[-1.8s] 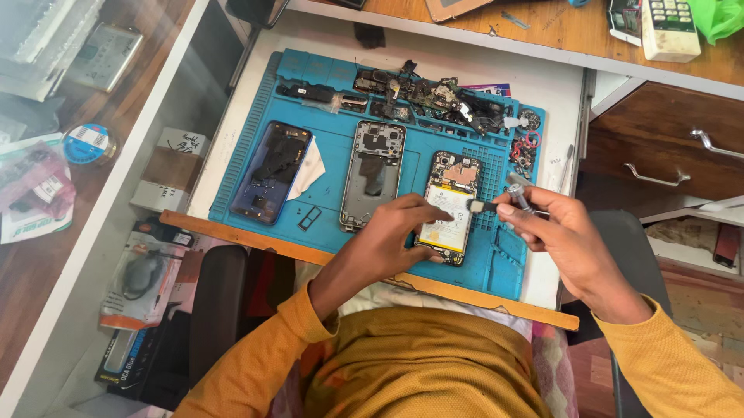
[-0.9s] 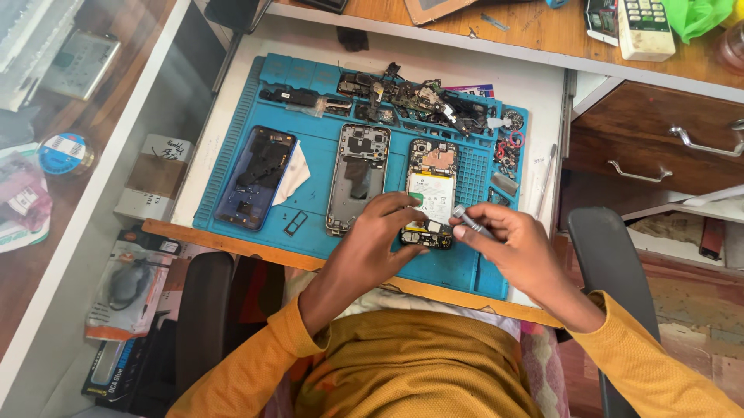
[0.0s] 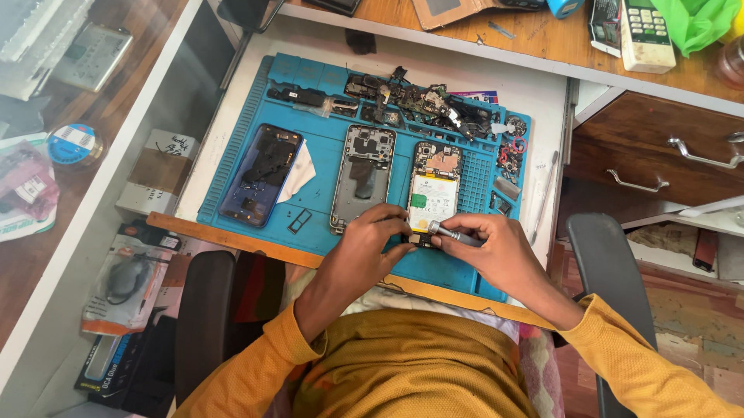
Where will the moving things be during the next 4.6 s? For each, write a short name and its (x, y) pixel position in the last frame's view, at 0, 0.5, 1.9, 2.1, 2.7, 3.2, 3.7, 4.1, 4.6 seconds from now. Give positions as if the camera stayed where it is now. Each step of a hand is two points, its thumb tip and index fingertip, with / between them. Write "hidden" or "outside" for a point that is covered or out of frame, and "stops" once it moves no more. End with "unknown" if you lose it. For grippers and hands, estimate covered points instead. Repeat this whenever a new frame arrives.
small grey precision screwdriver: (455, 235) (475, 226) (450, 203) (458, 200) (454, 212) (470, 173) (387, 155) (386, 163) (453, 195)
left hand: (412, 249)/(407, 231) (411, 247)/(407, 238) (406, 239)/(403, 226) (410, 241)/(404, 226) (410, 238)/(407, 227) (380, 272)/(397, 252) (390, 273)/(406, 252) (393, 271)/(406, 252) (388, 271)/(414, 244)
right hand: (438, 241)/(439, 229) (455, 237)/(462, 231) (422, 241)/(446, 218) (431, 240)/(451, 216) (456, 234)/(457, 222) (455, 198)/(456, 179) (376, 165)/(380, 117) (374, 177)/(374, 127) (447, 193)/(453, 158)

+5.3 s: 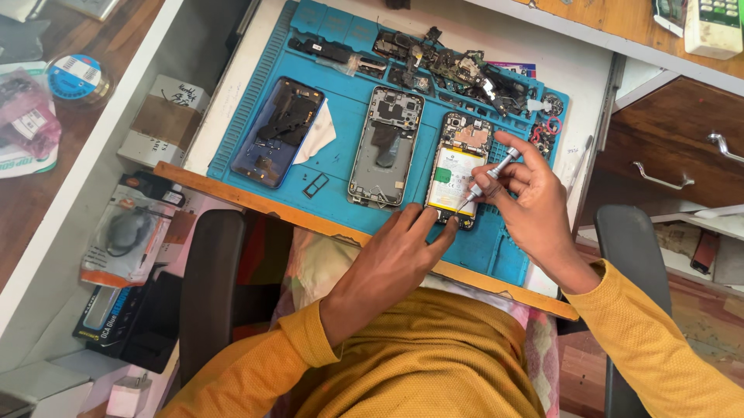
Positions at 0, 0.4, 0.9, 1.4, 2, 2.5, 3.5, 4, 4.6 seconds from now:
small grey precision screwdriver: (488, 178) (487, 178) (491, 178) (491, 178) (499, 184) (478, 201) (491, 196) (505, 189) (503, 189)
left hand: (423, 250)/(449, 218) (425, 252)/(449, 218) (426, 250)/(451, 217) (425, 250)/(451, 218) (421, 249)/(451, 216) (446, 230)/(439, 223) (443, 235)/(446, 207) (453, 245)/(444, 221) (449, 244)/(444, 221)
right hand: (479, 178)/(496, 136) (475, 183)/(494, 135) (483, 178)/(500, 135) (478, 184)/(499, 138) (495, 184)/(515, 144) (482, 199)/(489, 164) (495, 195)/(505, 156) (496, 191)/(522, 155) (485, 196)/(516, 158)

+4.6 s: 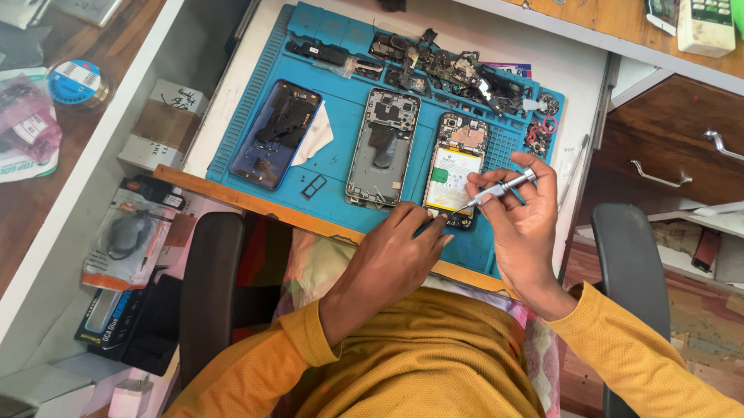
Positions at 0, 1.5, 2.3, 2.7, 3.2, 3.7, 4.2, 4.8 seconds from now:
small grey precision screwdriver: (498, 189) (477, 192) (465, 205) (469, 201) (463, 205) (464, 205) stops
right hand: (479, 196)/(509, 159) (461, 206)/(476, 159) (477, 210)/(449, 186) (482, 204)/(462, 175) (479, 206)/(454, 177) (477, 206)/(455, 179) (473, 209)/(468, 172) (478, 207)/(463, 176)

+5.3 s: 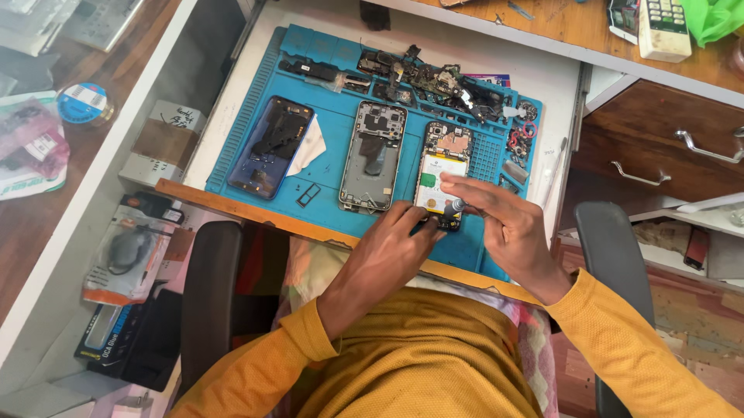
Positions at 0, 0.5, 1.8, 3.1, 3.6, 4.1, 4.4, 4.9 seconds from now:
small grey precision screwdriver: (455, 207) (453, 207) (448, 211) (445, 209) (451, 216) (441, 211) (449, 214) (463, 219)
left hand: (437, 240)/(430, 225) (447, 259)/(437, 220) (449, 240)/(436, 215) (462, 228)/(447, 202) (452, 230)/(451, 205) (440, 215)/(447, 200) (432, 212)/(450, 204) (433, 210)/(450, 207)
right hand: (483, 206)/(450, 187) (461, 210)/(447, 188) (461, 218)/(435, 192) (421, 173)/(412, 161) (417, 162)/(448, 195) (417, 180)/(393, 162) (426, 196)/(391, 157) (466, 149)/(430, 161)

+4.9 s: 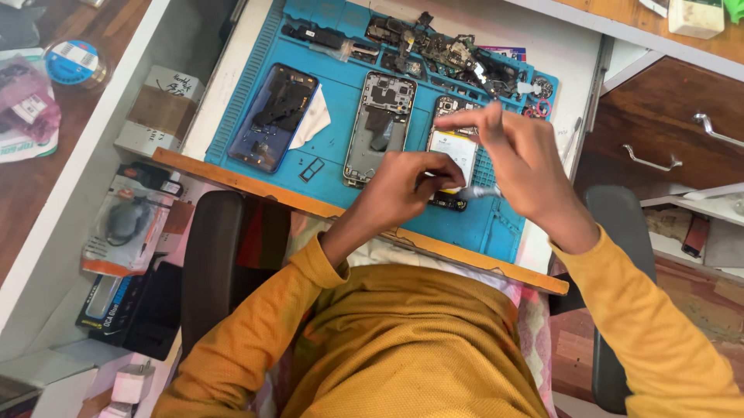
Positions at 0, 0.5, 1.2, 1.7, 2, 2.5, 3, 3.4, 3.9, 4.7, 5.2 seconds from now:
left hand: (442, 181)/(460, 179) (450, 186)/(475, 167) (446, 179)/(456, 176) (447, 186)/(453, 175) (464, 199)/(451, 174) (440, 183)/(449, 177) (454, 190)/(463, 172) (464, 198)/(470, 184) (452, 187)/(460, 177) (471, 191)/(466, 176) (470, 195)/(469, 173)
right hand: (489, 112)/(445, 126) (452, 90)/(441, 124) (399, 119)/(439, 156) (399, 115)/(438, 172) (405, 117)/(445, 169) (404, 126)/(439, 168) (405, 117)/(434, 167) (411, 133)/(414, 126) (406, 128)/(439, 154) (429, 100)/(443, 148) (447, 86)/(429, 127)

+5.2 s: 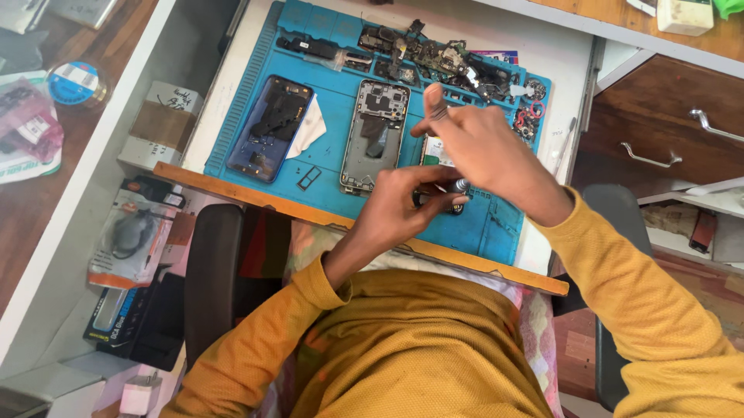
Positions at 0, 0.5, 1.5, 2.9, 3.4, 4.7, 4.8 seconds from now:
small grey precision screwdriver: (458, 186) (468, 167) (464, 172) (458, 183) (469, 175) (456, 174) (454, 174)
left hand: (461, 201)/(459, 179) (451, 189)/(450, 170) (408, 223)/(424, 215) (423, 237)/(440, 199) stops
right hand: (431, 97)/(418, 136) (452, 183)/(444, 150) (455, 182)/(471, 132) (492, 172)/(461, 147) (466, 184)/(476, 133) (458, 178)/(471, 130) (457, 181)/(464, 133)

